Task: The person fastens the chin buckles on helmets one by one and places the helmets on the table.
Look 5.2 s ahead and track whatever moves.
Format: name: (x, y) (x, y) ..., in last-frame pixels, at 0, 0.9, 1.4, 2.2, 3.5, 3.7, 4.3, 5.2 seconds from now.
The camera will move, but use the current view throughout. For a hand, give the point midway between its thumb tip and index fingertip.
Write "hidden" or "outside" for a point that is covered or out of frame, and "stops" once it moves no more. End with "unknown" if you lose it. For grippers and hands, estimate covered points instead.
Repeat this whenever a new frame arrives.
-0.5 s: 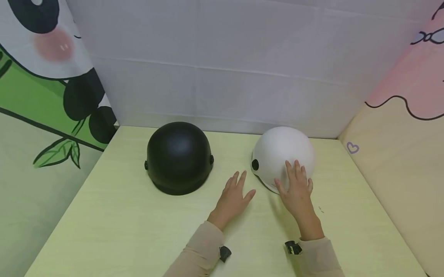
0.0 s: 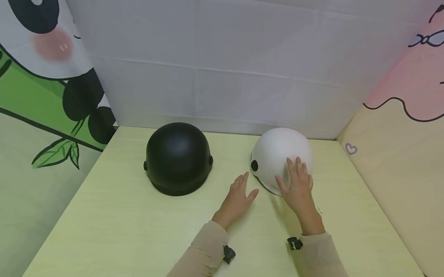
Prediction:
left hand: (246, 180) (250, 177) (252, 176) (257, 168) (264, 160) unknown

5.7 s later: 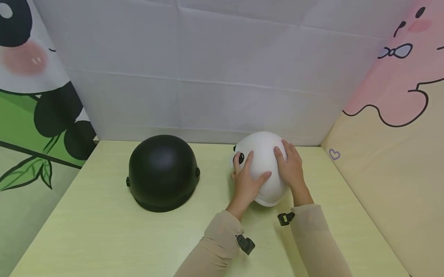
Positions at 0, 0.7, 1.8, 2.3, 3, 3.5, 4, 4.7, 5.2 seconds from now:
white helmet with chin strap: (264, 168) (264, 166) (267, 165) (268, 165) (272, 166) (274, 167) (274, 166) (275, 168) (273, 170)
left hand: (255, 160) (258, 158) (255, 155) (251, 154) (245, 161) (245, 167) (244, 172) (240, 174) (236, 178)
right hand: (273, 144) (277, 143) (262, 138) (262, 139) (269, 138) (275, 140) (283, 141) (292, 149) (293, 151)

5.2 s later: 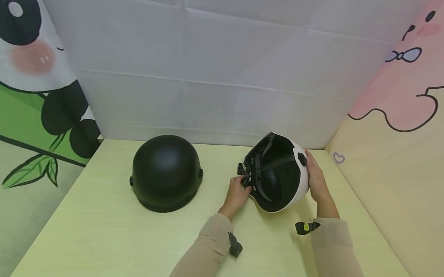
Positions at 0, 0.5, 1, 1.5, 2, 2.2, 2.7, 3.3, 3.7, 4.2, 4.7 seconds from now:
white helmet with chin strap: (277, 172) (281, 175) (282, 176) (282, 176) (285, 173) (289, 172) (304, 176) (290, 177) stops
left hand: (241, 179) (242, 180) (242, 179) (249, 176) (253, 180) (252, 180) (255, 181) (239, 173) (240, 173) (239, 171) (241, 169)

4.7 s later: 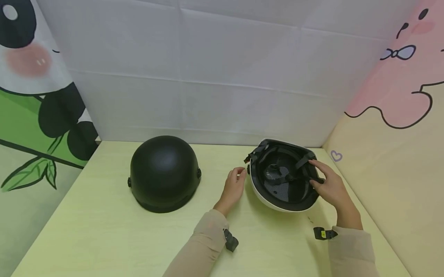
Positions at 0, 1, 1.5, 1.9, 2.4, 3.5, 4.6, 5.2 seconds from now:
left hand: (238, 168) (241, 163) (241, 161) (242, 160) (239, 158) (236, 157) (238, 153) (239, 152)
right hand: (303, 170) (288, 164) (282, 164) (281, 164) unknown

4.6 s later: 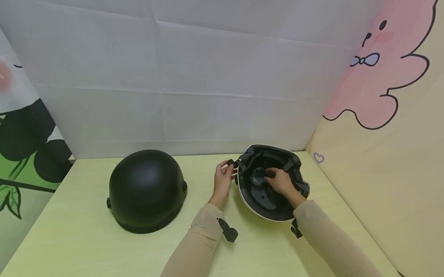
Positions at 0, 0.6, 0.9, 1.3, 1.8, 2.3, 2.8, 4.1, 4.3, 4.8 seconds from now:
left hand: (224, 162) (225, 161) (226, 160) (226, 158) (228, 155) (231, 155) stops

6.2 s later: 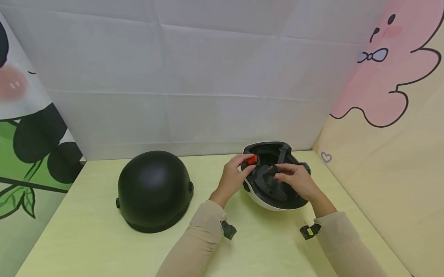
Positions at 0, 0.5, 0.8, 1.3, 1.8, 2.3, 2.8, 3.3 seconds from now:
left hand: (248, 161) (250, 162) (250, 162) (252, 165) (256, 167) stops

